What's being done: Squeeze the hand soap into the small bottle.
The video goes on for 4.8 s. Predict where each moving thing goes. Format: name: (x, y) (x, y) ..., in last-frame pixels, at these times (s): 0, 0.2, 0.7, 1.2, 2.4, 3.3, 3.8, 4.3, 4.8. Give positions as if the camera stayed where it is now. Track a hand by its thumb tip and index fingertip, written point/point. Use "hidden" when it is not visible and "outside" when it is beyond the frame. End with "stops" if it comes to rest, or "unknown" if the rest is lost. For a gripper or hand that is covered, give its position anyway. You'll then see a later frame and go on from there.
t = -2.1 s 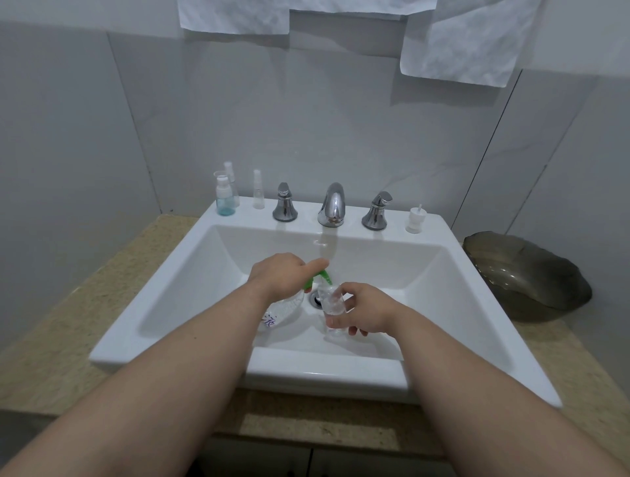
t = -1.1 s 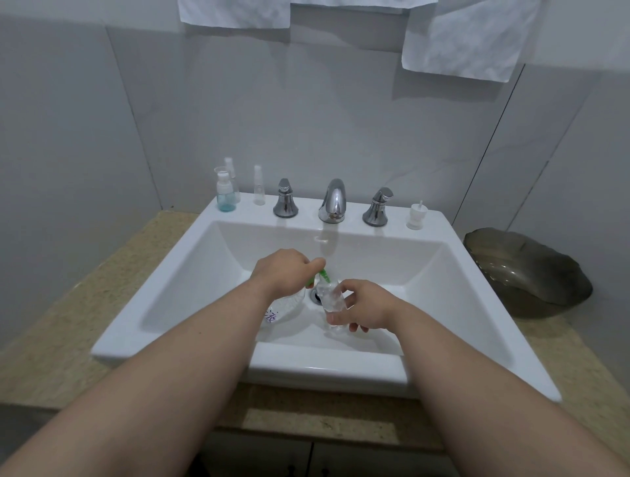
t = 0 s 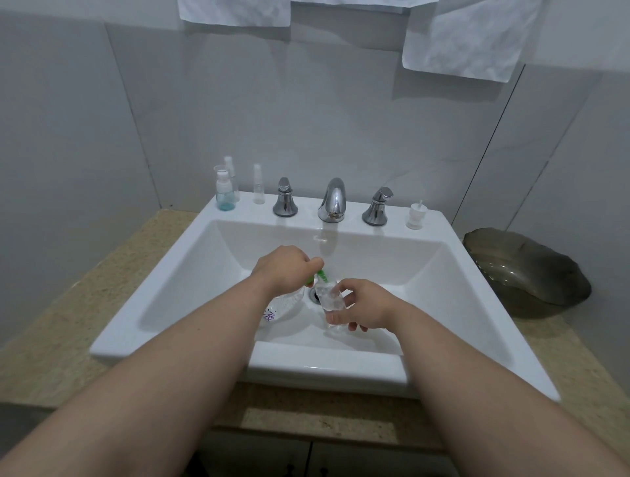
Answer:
left hand: (313, 261)/(302, 283) (324, 254)/(306, 282) (316, 256)/(304, 282) (316, 259)/(301, 282) (327, 254)/(306, 284) (313, 259)/(299, 281) (327, 253)/(305, 284) (315, 257)/(303, 283) (312, 259)/(302, 281)

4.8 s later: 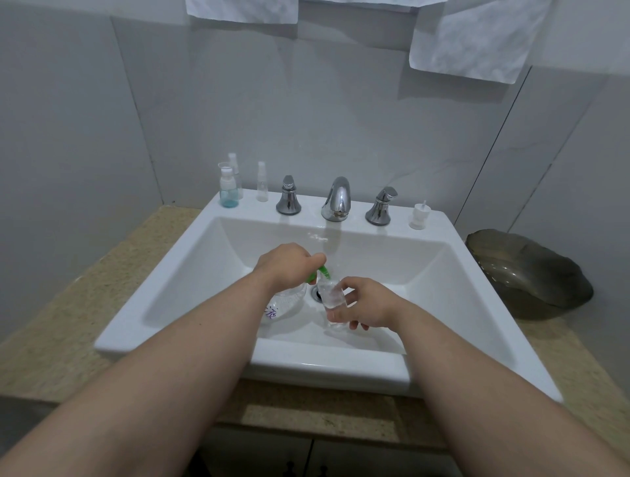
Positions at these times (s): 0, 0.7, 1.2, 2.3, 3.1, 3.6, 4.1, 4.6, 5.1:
left hand: (316, 257)/(305, 279) (326, 252)/(308, 282) (317, 257)/(306, 280) (321, 258)/(304, 280) (331, 253)/(310, 283) (320, 257)/(307, 281) (326, 257)/(309, 282) (327, 255)/(311, 282) (320, 259)/(308, 282)

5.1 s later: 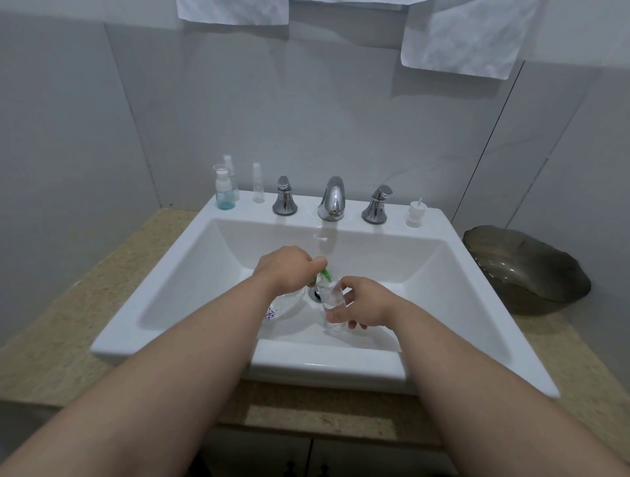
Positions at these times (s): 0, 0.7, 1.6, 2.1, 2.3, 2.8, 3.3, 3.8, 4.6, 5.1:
left hand: (316, 259)/(305, 282) (329, 255)/(301, 281) (329, 252)/(301, 280) (322, 262)/(301, 282) (320, 262)/(301, 281) (331, 255)/(302, 284) (328, 257)/(302, 281) (317, 263)/(299, 282) (329, 258)/(303, 282) (322, 260)/(301, 281)

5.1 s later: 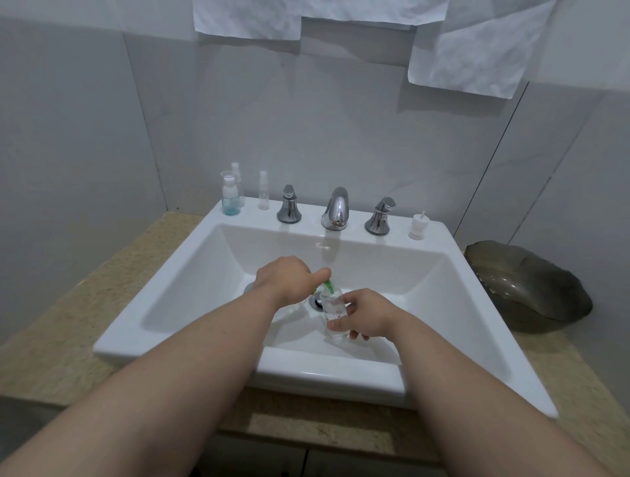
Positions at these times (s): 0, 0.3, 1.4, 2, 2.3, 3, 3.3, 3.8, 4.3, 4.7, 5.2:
left hand: (324, 268)/(303, 289) (320, 270)/(304, 291) (323, 270)/(302, 288) (333, 266)/(302, 292) (331, 268)/(303, 290) (319, 271)/(301, 291) (323, 257)/(302, 286) (324, 257)/(303, 286) (321, 251)/(298, 283) (316, 255)/(299, 281) (312, 259)/(299, 283)
right hand: (329, 325)/(330, 309) (329, 325)/(331, 307) (329, 325)/(333, 305) (330, 325)/(334, 303) (329, 324)/(334, 302) (328, 325)/(332, 304) (328, 322)/(333, 301) (327, 313)/(329, 294) (325, 311)/(329, 292) (325, 315)/(330, 298) (324, 316)/(330, 298)

